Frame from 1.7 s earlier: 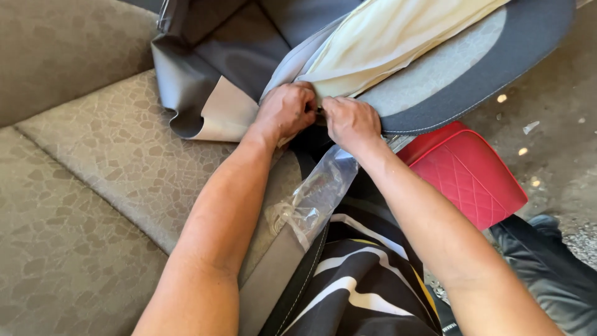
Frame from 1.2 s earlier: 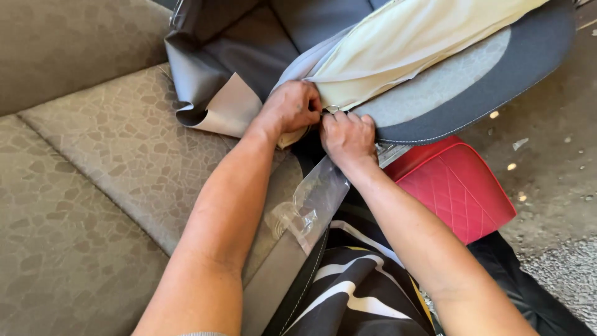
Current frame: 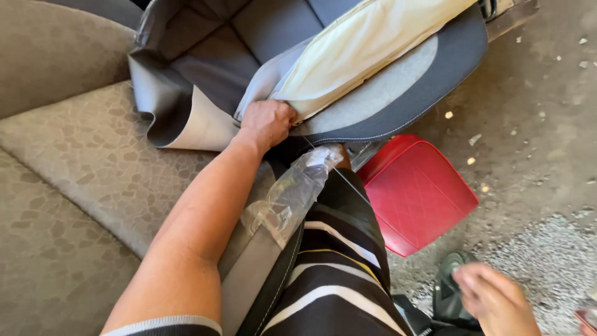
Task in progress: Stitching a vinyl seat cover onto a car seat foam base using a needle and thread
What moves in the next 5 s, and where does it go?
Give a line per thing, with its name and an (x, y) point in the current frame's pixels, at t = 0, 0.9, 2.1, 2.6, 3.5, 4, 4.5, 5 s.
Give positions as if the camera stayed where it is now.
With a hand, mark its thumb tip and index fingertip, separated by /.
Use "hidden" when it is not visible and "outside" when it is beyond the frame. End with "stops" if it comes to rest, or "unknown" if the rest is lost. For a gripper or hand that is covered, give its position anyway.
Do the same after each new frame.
gray vinyl seat cover with cream foam backing: (322, 33) (320, 29) (320, 29) (315, 25) (311, 24) stops
curved needle with white thread: (457, 273) (292, 118) (297, 121) (300, 121) (295, 122) stops
left hand: (282, 124)/(287, 128) (287, 115)/(288, 116) (287, 109)/(291, 116) (284, 108)/(290, 116) (281, 110)/(290, 117) (279, 111)/(289, 116) (281, 111)/(291, 114) (283, 114)/(292, 115)
right hand: (468, 276)/(463, 276) (300, 121)/(305, 122) (302, 124)/(304, 127) (306, 121)/(305, 125) (298, 126)/(302, 123) (291, 124)/(299, 126) (294, 132)/(297, 128) (289, 137)/(289, 138)

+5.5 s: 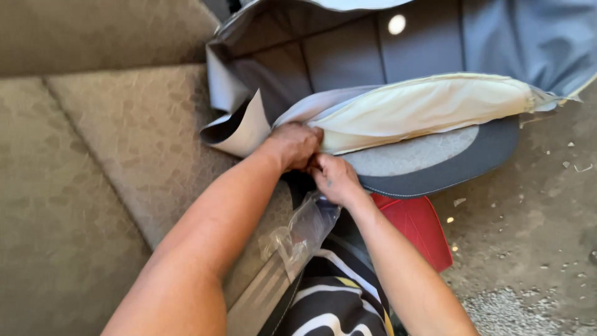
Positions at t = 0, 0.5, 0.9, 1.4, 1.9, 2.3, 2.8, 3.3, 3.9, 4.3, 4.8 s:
gray vinyl seat cover with cream foam backing: (382, 79) (390, 67) (395, 64) (414, 100) (414, 100) (393, 84) (396, 85) (387, 86) (378, 87) (370, 91) (366, 85)
curved needle with white thread: hidden hidden hidden (381, 176) outside outside outside outside (388, 246) (327, 182) (306, 158)
left hand: (307, 144)/(312, 141) (306, 166)/(306, 153) (310, 160)/(311, 158) (399, 172)/(381, 172) (337, 193)/(320, 191) (301, 160)/(305, 141) (299, 155)/(296, 158) (300, 151)/(300, 152) (304, 155)/(299, 156) (308, 159)/(300, 160) (307, 153)/(303, 150)
right hand: (311, 166)/(314, 166) (314, 166)/(315, 168) (333, 157)/(330, 159) (371, 180)/(378, 155) outside/(545, 318) outside/(528, 322) outside/(517, 317) outside/(470, 322) (390, 233)/(384, 225) (334, 180)/(328, 177) (302, 167)/(298, 166)

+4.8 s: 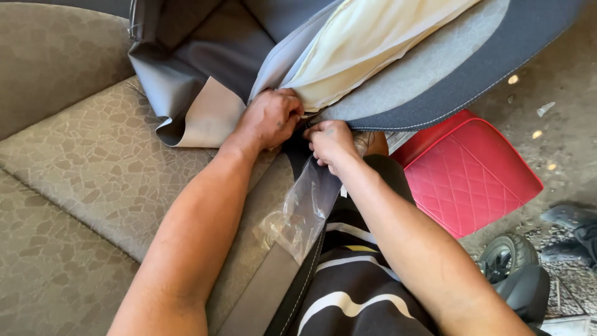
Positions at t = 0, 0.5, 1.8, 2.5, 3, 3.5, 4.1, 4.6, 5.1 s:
gray vinyl seat cover with cream foam backing: (331, 9) (328, 8) outside outside outside outside outside (334, 1) outside
curved needle with white thread: (309, 122) (307, 117) (312, 119) (532, 190) (593, 220) (517, 171) hidden hidden hidden
left hand: (303, 118)/(298, 116) (301, 118)/(297, 115) (297, 100)/(299, 98) (333, 144)/(341, 121) (302, 129)/(294, 112) (291, 125)/(296, 122) (291, 119)/(291, 121) (292, 132)/(285, 126) (292, 131)/(287, 125)
right hand: (308, 134)/(305, 134) (308, 124)/(303, 123) (316, 125)/(320, 118) (560, 213)/(559, 198) outside (520, 177)/(520, 163) (312, 116)/(320, 116) (305, 118)/(310, 122) (310, 124)/(308, 122)

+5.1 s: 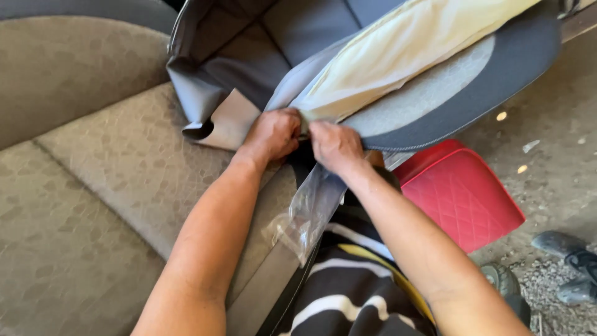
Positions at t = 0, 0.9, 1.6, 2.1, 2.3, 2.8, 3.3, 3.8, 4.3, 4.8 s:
curved needle with white thread: hidden (307, 129) (522, 279) (381, 182) (353, 162) (309, 132) (307, 131) (310, 132) (313, 136) (311, 136)
left hand: (299, 142)/(295, 136) (299, 129)/(300, 127) (297, 123)/(297, 123) (296, 138)/(296, 136) (299, 132)/(300, 132) (303, 119)/(303, 123) (300, 123)/(303, 123) (296, 122)/(304, 126) (298, 123)/(303, 124) (299, 122)/(299, 123)
right hand: (316, 137)/(315, 135) (297, 146)/(307, 144) (556, 305)/(533, 306) (453, 304)/(450, 308) (452, 227)/(446, 210) (315, 137)/(318, 135) (317, 139)/(318, 141) (315, 144)/(321, 142) stops

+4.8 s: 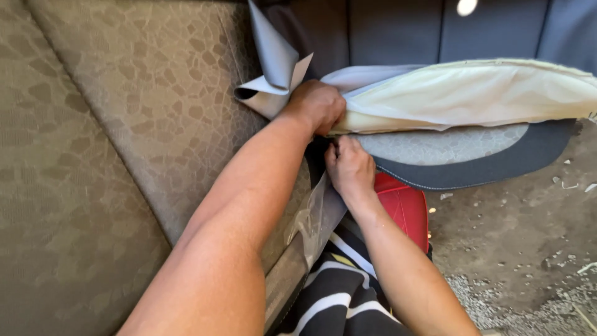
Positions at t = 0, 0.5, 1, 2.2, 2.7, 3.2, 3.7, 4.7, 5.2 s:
gray vinyl seat cover with cream foam backing: (432, 62) (437, 50) (431, 54) (440, 51) (447, 54) (438, 64) (427, 59) stops
curved needle with white thread: (333, 137) hidden hidden hidden hidden outside (398, 182) (333, 135) (337, 132)
left hand: (332, 120)/(329, 120) (325, 106)/(330, 111) (334, 118)/(330, 120) (323, 140)/(328, 132) (309, 168)/(312, 156) (333, 172)/(321, 167) (324, 144)/(307, 140) (334, 126)/(322, 129) (337, 119)/(325, 124)
right hand: (331, 147)/(338, 151) (325, 129)/(327, 131) (319, 149)/(318, 146) (313, 145)/(310, 145) (321, 149)/(323, 154) outside (412, 199)/(409, 187) (326, 146)/(330, 151) (331, 146)/(333, 153)

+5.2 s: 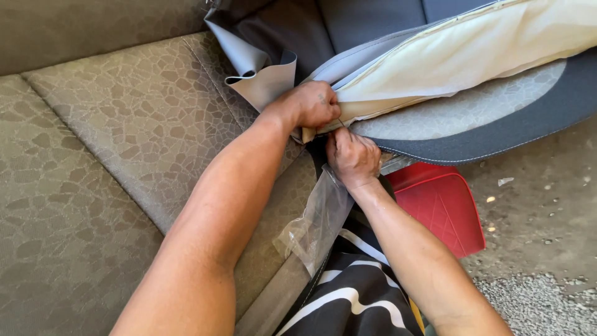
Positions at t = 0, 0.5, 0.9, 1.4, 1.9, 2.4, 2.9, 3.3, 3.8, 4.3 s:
right hand: (338, 138)/(341, 144) (335, 139)/(337, 141) (328, 141)/(328, 139) (336, 140)/(334, 140) (335, 143)/(335, 143) (333, 140)/(332, 138) (336, 136)/(337, 138) (328, 138)/(328, 139) (325, 138)/(330, 129) (310, 144)/(318, 146)

